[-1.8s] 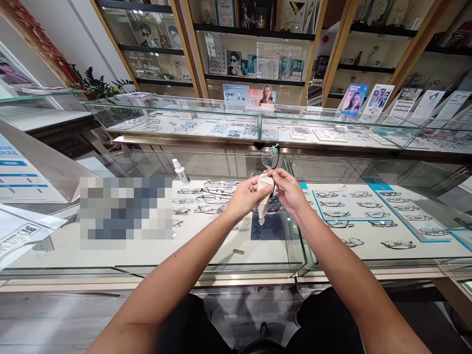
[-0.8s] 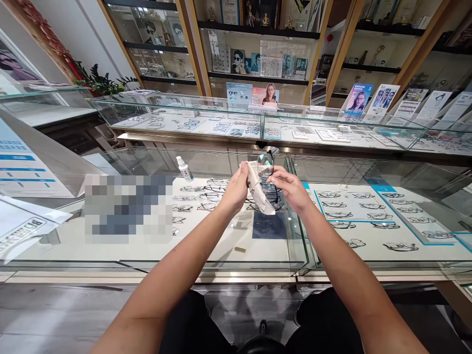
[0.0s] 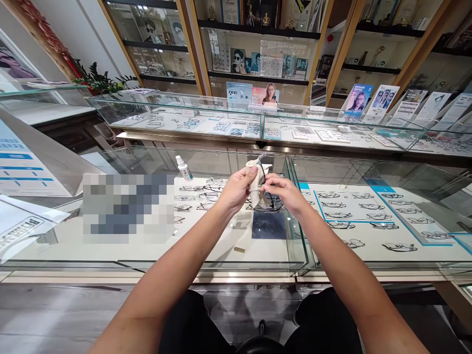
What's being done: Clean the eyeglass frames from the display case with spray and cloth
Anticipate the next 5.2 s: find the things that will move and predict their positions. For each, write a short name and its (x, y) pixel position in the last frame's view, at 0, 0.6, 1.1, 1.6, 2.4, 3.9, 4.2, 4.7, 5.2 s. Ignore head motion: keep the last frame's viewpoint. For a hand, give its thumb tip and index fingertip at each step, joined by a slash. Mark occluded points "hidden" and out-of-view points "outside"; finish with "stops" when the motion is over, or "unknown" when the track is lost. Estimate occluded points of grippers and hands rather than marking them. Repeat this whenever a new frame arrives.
left hand: (258, 166)/(260, 176) (266, 176)/(264, 171) (267, 175)/(260, 178) (263, 172)/(260, 173) (266, 174)/(265, 180) (261, 169)/(261, 173) (268, 181)/(265, 173) (262, 172)/(258, 172) (249, 160)/(245, 157)
right hand: (261, 187)/(262, 191) (265, 184)/(266, 189) (261, 188)/(265, 195) (264, 185)/(265, 192) (266, 181)/(266, 185) (266, 184)/(269, 188) (265, 185)/(268, 189) (262, 188)/(264, 194) (268, 180)/(270, 185)

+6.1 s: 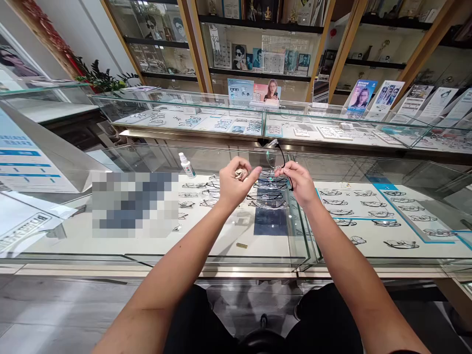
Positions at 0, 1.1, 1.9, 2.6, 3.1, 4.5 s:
beige cleaning cloth: (240, 174) (236, 168) (211, 99) (217, 102) (218, 105) (227, 111)
black half-rim eyeglasses: (274, 171) (267, 163) (269, 85) (272, 91) (274, 93) (278, 92)
left hand: (263, 168)/(249, 173) (262, 171)/(241, 153) (264, 100)/(221, 67) (266, 107)/(228, 77) (264, 110)/(233, 78) (269, 111)/(235, 80)
right hand: (282, 169)/(284, 174) (290, 169)/(290, 155) (290, 109)/(311, 74) (292, 115)/(310, 86) (295, 116)/(311, 88) (299, 113)/(316, 87)

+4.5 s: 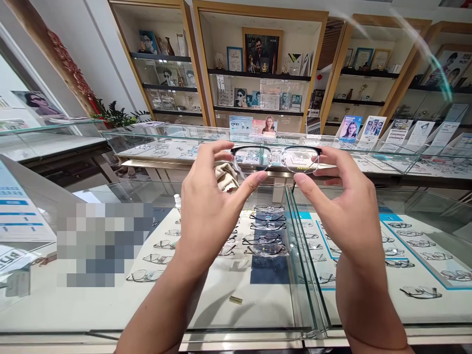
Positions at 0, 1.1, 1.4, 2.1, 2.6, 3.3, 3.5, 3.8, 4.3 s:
beige cleaning cloth: (226, 176) (231, 176) (230, 172) (225, 168) (229, 169) (231, 173) (230, 173) (230, 174) (243, 185)
black half-rim eyeglasses: (276, 156) (277, 155) (278, 152) (277, 153) (281, 154) (280, 157) (279, 157) (275, 161) (267, 172)
left hand: (267, 174)/(235, 147) (269, 170)/(242, 143) (269, 166)/(240, 136) (267, 166)/(234, 129) (273, 167)/(242, 129) (276, 171)/(242, 132) (273, 171)/(241, 133) (270, 173)/(240, 134) (276, 187)/(262, 146)
right hand: (297, 175)/(312, 149) (296, 174)/(311, 145) (304, 169)/(313, 142) (340, 157)/(315, 142) (339, 157)/(316, 141) (336, 154)/(313, 147) (333, 155)/(314, 151) (315, 160)/(306, 153) (283, 180)/(280, 184)

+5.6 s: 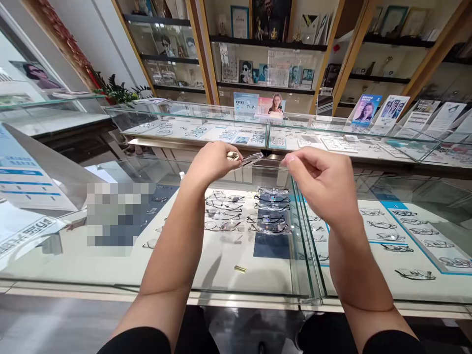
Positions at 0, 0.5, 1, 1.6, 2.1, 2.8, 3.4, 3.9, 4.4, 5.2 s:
beige cleaning cloth: (232, 155) hidden hidden (170, 218) (167, 226) stops
black half-rim eyeglasses: (251, 159) (236, 188) stops
white display case drawer with glass front: (218, 302) (218, 302) (218, 302) (218, 302) (218, 302) (234, 296) (233, 300) (228, 318) (226, 344) (226, 344)
left hand: (240, 165)/(241, 164) (234, 192)/(229, 186) unknown
right hand: (288, 157)/(282, 171) (284, 159)/(288, 181) (267, 177)/(289, 197) (299, 207)/(281, 203) (331, 247)/(329, 234) (329, 250)/(333, 232) (329, 250)/(335, 231) (309, 195)/(305, 194) (314, 187)/(325, 199) (315, 187)/(324, 197)

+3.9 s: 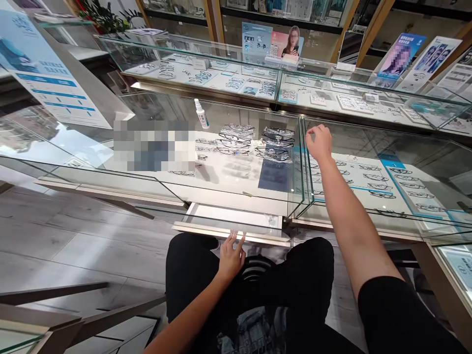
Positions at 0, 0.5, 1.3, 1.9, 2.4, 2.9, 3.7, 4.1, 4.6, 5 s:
bunch of thin dark-framed eyeglasses: (275, 153) (275, 153) (275, 153) (276, 153) (276, 167) (272, 231) (278, 192) (280, 186) stops
left hand: (240, 248)/(245, 237) (237, 289)/(221, 308) (276, 158)/(272, 156) (272, 155)/(263, 158) (266, 172)/(261, 171) (259, 238)/(258, 239) (273, 195)/(270, 199) (275, 189)/(271, 195) (274, 186)/(271, 190) (280, 187)/(271, 183)
right hand: (309, 135)/(306, 136) (315, 131)/(324, 142) (317, 131)/(323, 141) stops

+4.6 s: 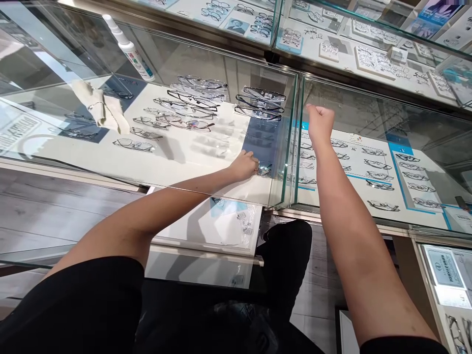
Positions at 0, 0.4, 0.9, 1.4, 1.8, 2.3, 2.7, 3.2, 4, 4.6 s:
left hand: (255, 171)/(253, 175) (262, 172)/(253, 166) (264, 169)/(258, 162) (258, 169)/(255, 171) (258, 167)/(255, 171) (258, 161)/(258, 161) (258, 155)/(259, 158) (261, 157)/(262, 159) (282, 222)/(246, 232) (262, 117)/(255, 110)

